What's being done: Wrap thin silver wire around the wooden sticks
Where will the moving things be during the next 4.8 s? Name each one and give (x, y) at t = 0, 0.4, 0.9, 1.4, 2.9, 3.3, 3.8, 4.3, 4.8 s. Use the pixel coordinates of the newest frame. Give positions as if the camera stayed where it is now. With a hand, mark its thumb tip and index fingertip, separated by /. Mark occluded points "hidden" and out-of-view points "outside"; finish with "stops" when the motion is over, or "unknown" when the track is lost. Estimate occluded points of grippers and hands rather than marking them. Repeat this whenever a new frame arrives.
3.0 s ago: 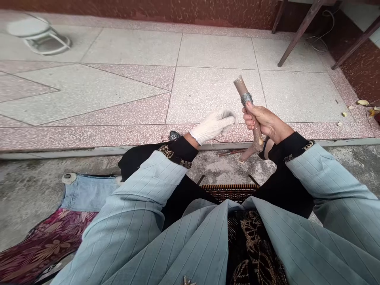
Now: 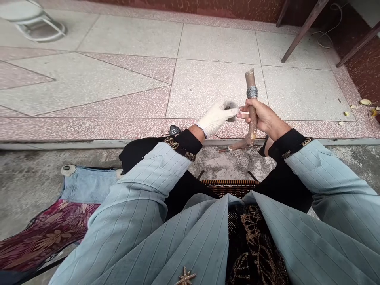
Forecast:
bent wooden stick with wire coil: (253, 114) (259, 108) (273, 103) (269, 101) (254, 105) (251, 109) (252, 111) (256, 111) (257, 107)
left hand: (241, 111)/(236, 111) (235, 108)/(241, 111) (236, 114)/(236, 117) (238, 116)/(240, 120) (240, 112)/(242, 112) (238, 112)/(239, 115) (236, 110)/(239, 109) (231, 113)/(235, 113) (243, 120)/(240, 118)
right hand: (243, 102)/(246, 104) (249, 87)/(251, 98) (265, 81)/(269, 94) (260, 85)/(266, 95) (243, 95)/(249, 96) (239, 101)/(244, 102) (240, 105)/(246, 103) (244, 102)/(250, 102) (246, 95)/(251, 98)

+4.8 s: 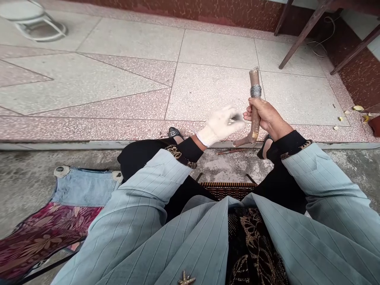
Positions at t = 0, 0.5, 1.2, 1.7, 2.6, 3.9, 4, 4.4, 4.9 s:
bent wooden stick with wire coil: (256, 111) (252, 110) (255, 111) (253, 114) (255, 127) (236, 114) (237, 114) (244, 118) (244, 134)
thin silver wire: (244, 120) (243, 110) (237, 110) (237, 110) (229, 114) (233, 108) (236, 110) (237, 122) (232, 129)
left hand: (242, 123)/(240, 121) (241, 112)/(245, 109) (237, 108)/(238, 115) (236, 109)/(240, 116) (225, 118)/(232, 116) (243, 118)/(243, 112) (243, 122)/(242, 116) (239, 124)/(242, 121) (227, 129)/(227, 129)
right hand: (246, 99)/(251, 102) (244, 97)/(246, 101) (246, 100)/(249, 104) (242, 105)/(247, 109) (243, 133)/(253, 133) (239, 124)/(233, 101) (239, 118)/(234, 107) (242, 110)/(242, 111) (242, 145)/(232, 141)

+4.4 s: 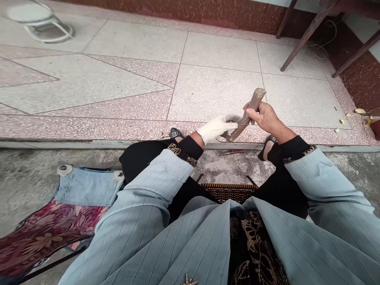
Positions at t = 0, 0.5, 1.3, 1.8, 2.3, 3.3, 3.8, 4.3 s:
bent wooden stick with wire coil: (246, 119) (246, 135) (272, 114) (278, 118) (264, 134) (245, 116) (259, 115) (260, 132)
thin silver wire: (239, 123) (234, 130) (223, 120) (217, 111) (224, 110) (239, 109) (239, 117) (237, 122)
left hand: (240, 125)/(243, 122) (228, 130)/(229, 130) (217, 118)/(219, 115) (211, 111)/(216, 110) unknown
right hand: (244, 111)/(244, 112) (244, 146)/(234, 142) (284, 94)/(283, 99) (291, 90)/(285, 99) (253, 112)/(257, 120) (241, 105)/(238, 113) (249, 109)/(251, 109) (254, 123)/(261, 137)

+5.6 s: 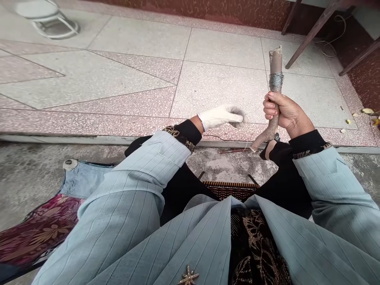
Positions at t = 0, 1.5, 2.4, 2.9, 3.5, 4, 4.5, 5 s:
bent wooden stick with wire coil: (274, 105) (294, 94) (292, 97) (289, 95) (271, 102) (263, 106) (266, 112) (267, 120)
thin silver wire: (246, 120) (245, 117) (230, 81) (235, 82) (236, 92) (231, 89) (227, 89) (233, 100)
left hand: (245, 121)/(247, 122) (241, 117)/(248, 118) (222, 84)/(240, 95) (225, 84)/(239, 96) (234, 88)/(246, 102) (223, 82)/(246, 100) (219, 81)/(238, 108) (229, 91)/(234, 116)
right hand: (265, 90)/(271, 100) (293, 74)/(295, 88) (287, 77)/(291, 90) (284, 78)/(287, 90) (264, 85)/(268, 92) (254, 89)/(258, 96) (253, 115)/(260, 113) (265, 131)/(269, 128)

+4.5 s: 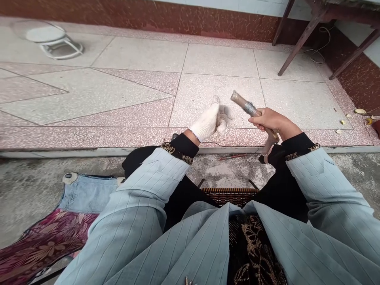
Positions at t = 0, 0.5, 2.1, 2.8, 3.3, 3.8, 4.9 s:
bent wooden stick with wire coil: (260, 119) (262, 126) (239, 124) (243, 116) (247, 115) (249, 112) (284, 102)
thin silver wire: (222, 100) (228, 109) (235, 123) (243, 111) (241, 121) (240, 129) (231, 98)
left hand: (214, 93)/(234, 116) (224, 101)/(230, 124) (237, 132)/(235, 134) (246, 136)/(244, 134) (241, 134)/(238, 138) (238, 141)/(239, 138) (222, 110)/(232, 114)
right hand: (248, 122)/(255, 120) (261, 136)/(264, 133) (232, 130)/(232, 121) (245, 125)/(241, 119) (244, 116)/(246, 114) (244, 111)/(251, 113) (283, 85)/(283, 91)

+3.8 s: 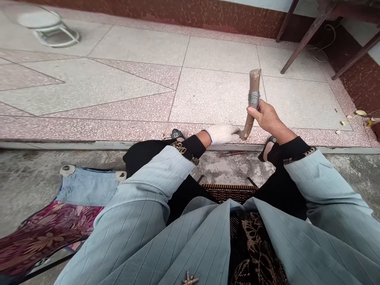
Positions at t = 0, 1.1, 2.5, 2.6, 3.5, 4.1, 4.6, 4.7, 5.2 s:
bent wooden stick with wire coil: (252, 109) (287, 100) (257, 119) (257, 119) (266, 109) (291, 95) (312, 97) (311, 98) (279, 110)
thin silver wire: (241, 127) (234, 95) (237, 119) (235, 116) (240, 118) (231, 123) (219, 119) (221, 118) (228, 134)
left hand: (239, 139)/(240, 135) (225, 107)/(234, 111) (239, 119)/(240, 125) (235, 114)/(238, 121) (241, 122)/(240, 127) (228, 126)/(229, 130) (217, 119)/(218, 123) (216, 120)/(219, 122) (216, 141)/(225, 142)
right hand: (246, 108)/(253, 111) (287, 83)/(286, 90) (247, 104)/(249, 115) (244, 111)/(249, 117) (258, 92)/(251, 100) (300, 70)/(285, 84) (321, 76)/(296, 101) (322, 78)/(294, 100) (279, 90)/(269, 100)

